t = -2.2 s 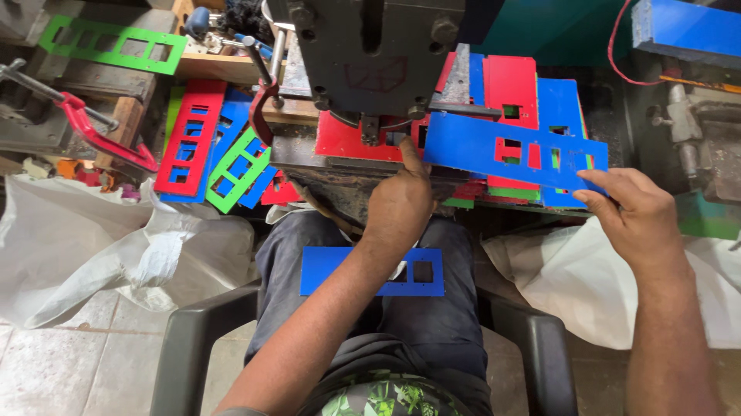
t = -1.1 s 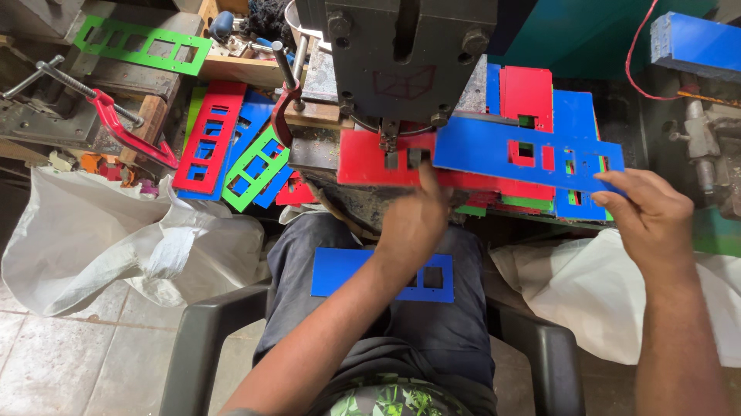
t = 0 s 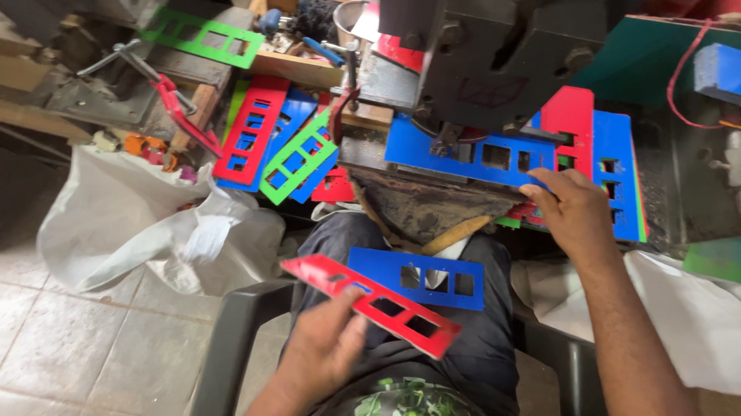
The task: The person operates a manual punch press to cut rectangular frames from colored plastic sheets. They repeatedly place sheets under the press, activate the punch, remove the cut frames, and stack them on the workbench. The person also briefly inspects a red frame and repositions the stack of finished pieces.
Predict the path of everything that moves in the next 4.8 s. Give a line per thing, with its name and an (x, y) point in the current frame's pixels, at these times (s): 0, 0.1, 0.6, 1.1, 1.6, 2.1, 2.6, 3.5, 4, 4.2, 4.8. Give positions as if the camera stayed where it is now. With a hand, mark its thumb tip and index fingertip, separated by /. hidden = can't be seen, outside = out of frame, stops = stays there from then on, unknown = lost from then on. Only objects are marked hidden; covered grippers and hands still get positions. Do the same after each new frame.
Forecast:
red plastic sheet with square cutouts: (370, 306) (340, 283) (268, 151) (265, 141) stops
blue plastic sheet with square cutouts: (470, 151) (472, 152) (468, 149) (470, 150) (480, 154) (480, 154) (480, 154) (483, 147) (483, 145) (483, 145) (463, 248)
blue plastic sheet with square cutouts: (416, 278) (416, 278) (416, 278) (416, 278) (421, 282) (524, 285) (617, 228) (606, 176) (602, 171) (603, 172) (556, 171)
left hand: (361, 318)/(355, 290) (330, 282)/(328, 271) (251, 152)/(260, 132) (445, 236)/(457, 218) (440, 254)/(442, 248) (504, 277)/(504, 282) (575, 196)/(560, 183) (541, 177)/(527, 151) (535, 176)/(522, 149) (531, 178)/(521, 148) (505, 284)/(491, 261)
right hand: (524, 190)/(534, 172) (524, 192)/(533, 174) (512, 181)/(521, 162) (531, 187)/(545, 165) (484, 326)/(483, 301) (643, 346)/(643, 317) (740, 295)/outside (716, 226)/(723, 210) (704, 218)/(712, 201) (702, 219)/(710, 201) (636, 200)/(640, 180)

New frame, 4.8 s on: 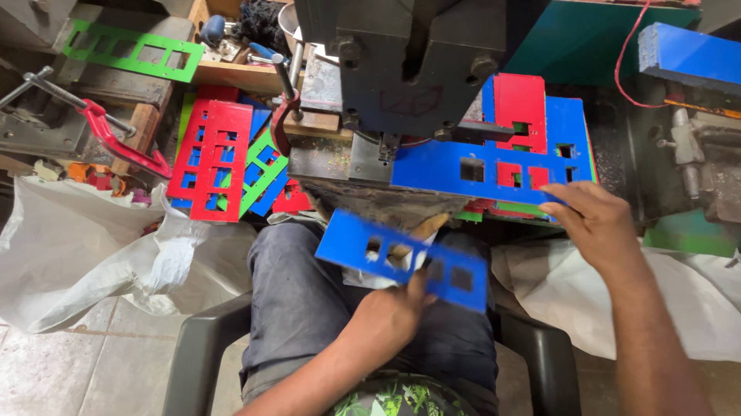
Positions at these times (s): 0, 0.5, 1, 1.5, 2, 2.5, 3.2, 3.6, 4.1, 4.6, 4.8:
blue plastic sheet with square cutouts: (402, 260) (323, 304) (304, 311) (241, 214) (217, 176) (227, 194) (220, 159) stops
blue plastic sheet with square cutouts: (491, 173) (376, 152) (368, 161) (367, 160) (359, 146) (362, 134) (389, 139) (424, 152) (420, 164) stops
red plastic sheet with square cutouts: (521, 133) (521, 133) (521, 133) (521, 133) (521, 133) (521, 133) (521, 133) (521, 133) (520, 140) (534, 142) (536, 146)
green plastic sheet with square cutouts: (262, 168) (262, 168) (262, 168) (262, 168) (259, 142) (256, 134) (251, 162) stops
left hand: (430, 299)/(417, 276) (334, 327)/(319, 317) (299, 340)/(290, 321) (190, 245)/(197, 234) (255, 180)/(237, 148) (247, 156)/(235, 144) (263, 166)/(253, 179) (439, 254)/(442, 228) (467, 203)/(471, 167) (460, 199)/(465, 166) (457, 200)/(464, 166)
right hand: (546, 207)/(548, 187) (445, 188)/(452, 167) (438, 194)/(446, 173) (436, 194)/(443, 173) (428, 180)/(435, 161) (431, 172)/(438, 151) (462, 182)/(468, 154) (504, 200)/(543, 177) (507, 197)/(539, 194) (548, 198)/(559, 190) (556, 200)/(571, 199)

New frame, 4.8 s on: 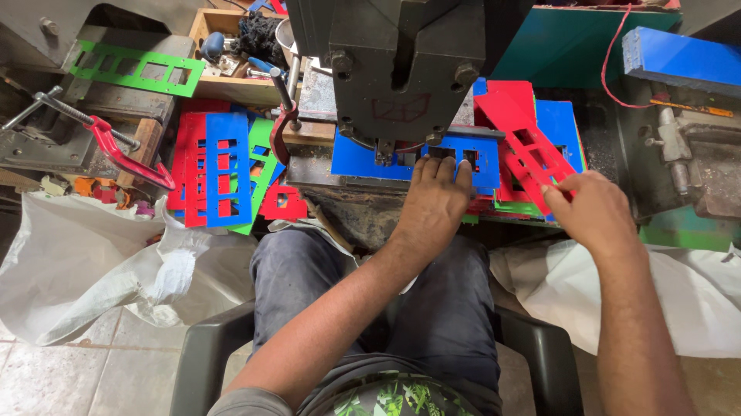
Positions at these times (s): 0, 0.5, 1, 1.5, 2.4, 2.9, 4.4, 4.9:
blue plastic sheet with square cutouts: (415, 159) (426, 182) (360, 276) (314, 311) (305, 322) (254, 236) (261, 163) (261, 163)
red plastic sheet with square cutouts: (529, 146) (569, 143) (472, 175) (404, 160) (406, 159) (405, 159) (414, 162) (412, 160)
left hand: (453, 192)/(459, 160) (458, 226)/(466, 197) (403, 310)/(406, 287) (339, 343)/(343, 314) (319, 356)/(325, 331) (255, 276)/(272, 256) (281, 211)/(288, 190) (331, 178)/(338, 197)
right hand: (546, 191)/(560, 190) (606, 219)/(613, 203) (511, 213)/(514, 193) (430, 196)/(437, 184) (430, 189)/(434, 175) (428, 192)/(432, 176) (475, 193)/(484, 174) (460, 195)/(466, 176)

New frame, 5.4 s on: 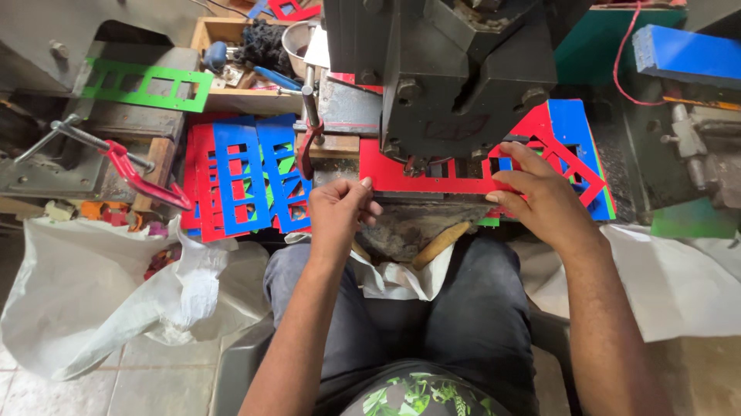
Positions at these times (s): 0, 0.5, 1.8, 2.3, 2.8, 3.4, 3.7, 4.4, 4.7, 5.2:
red plastic sheet with square cutouts: (440, 168) (412, 180) (399, 333) (376, 350) (364, 337) (397, 313) (411, 336) (361, 381) (299, 402) (283, 402)
left hand: (367, 178)/(370, 198) (343, 192)/(345, 210) (330, 294)/(339, 301) (315, 285)/(327, 295) (300, 281)/(311, 283) (324, 316)/(328, 310) (336, 340)/(339, 334) (283, 318)/(291, 318) (243, 319)/(249, 315) (234, 317)/(239, 315)
right hand: (490, 199)/(495, 179) (460, 213)/(464, 192) (447, 358)/(448, 339) (429, 383)/(421, 369) (421, 371)/(414, 353) (465, 313)/(467, 300) (483, 330)/(486, 316) outside/(429, 414) outside outside

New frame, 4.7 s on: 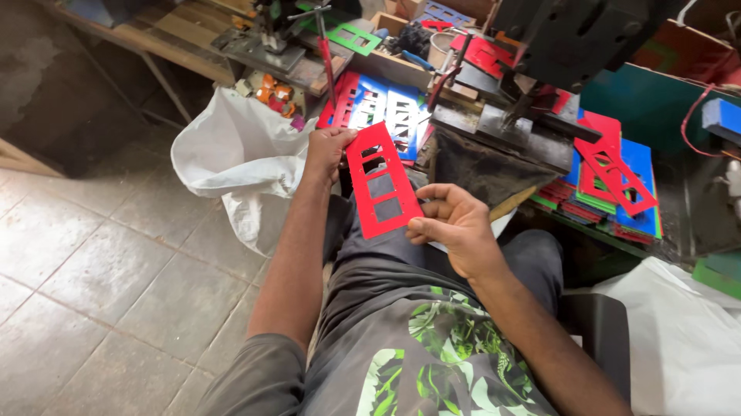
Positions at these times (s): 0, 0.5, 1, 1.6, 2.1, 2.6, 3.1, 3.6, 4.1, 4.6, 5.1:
red plastic sheet with square cutouts: (382, 180) (368, 180) (373, 183) (364, 113) (328, 78) (327, 75) (329, 78) (331, 78) (359, 99) (397, 155) (390, 157)
left hand: (354, 131)/(356, 133) (346, 130)/(349, 132) (348, 126)/(350, 132) (345, 102)/(347, 101) (305, 94)/(301, 91) (303, 94)/(299, 94) (301, 91)/(300, 91) (300, 90)/(301, 92) (310, 91)/(311, 96) (363, 117)/(365, 122) (359, 117)/(360, 123)
right hand: (417, 220)/(419, 193) (394, 223)/(400, 194) (397, 230)/(392, 214) (411, 152)/(409, 144) (374, 79)/(373, 72) (374, 74)/(373, 65) (377, 78)/(375, 69) (378, 80)/(377, 73) (407, 113)/(405, 109) (405, 127)/(404, 130) (389, 131)/(391, 136)

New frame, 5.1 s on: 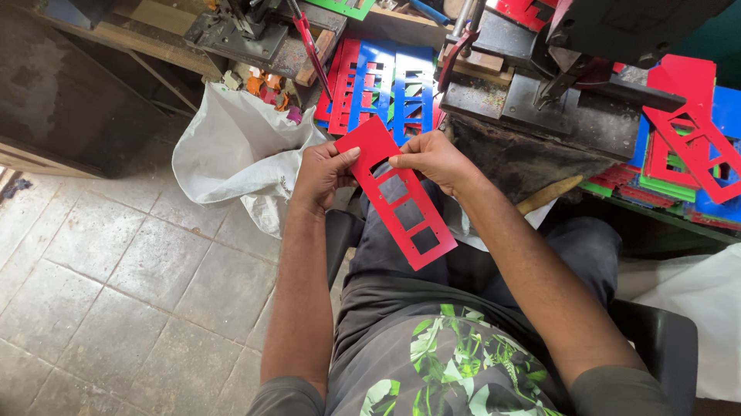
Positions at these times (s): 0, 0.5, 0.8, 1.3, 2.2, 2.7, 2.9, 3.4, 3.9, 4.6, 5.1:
red plastic sheet with square cutouts: (396, 192) (394, 193) (393, 199) (390, 208) (388, 208) (392, 210) (391, 209) (389, 206) (377, 164) (373, 81) (373, 81)
left hand: (355, 149)/(357, 153) (354, 148)/(358, 151) (357, 150)/(360, 154) (360, 153)/(362, 157) (360, 154)/(362, 158) (365, 156)/(366, 161) (365, 155)/(366, 160) (363, 155)/(366, 158) (329, 133)/(335, 136) (349, 107)/(347, 117) (367, 111)/(359, 130)
right hand: (393, 160)/(397, 164) (402, 183)/(404, 184) (399, 171)/(400, 173) (397, 174)/(399, 178) (402, 198)/(403, 198) (398, 181)/(401, 182) (400, 189)/(403, 189) (406, 220)/(407, 218) (425, 217)/(423, 214) (385, 129)/(383, 137) (511, 187)/(500, 183)

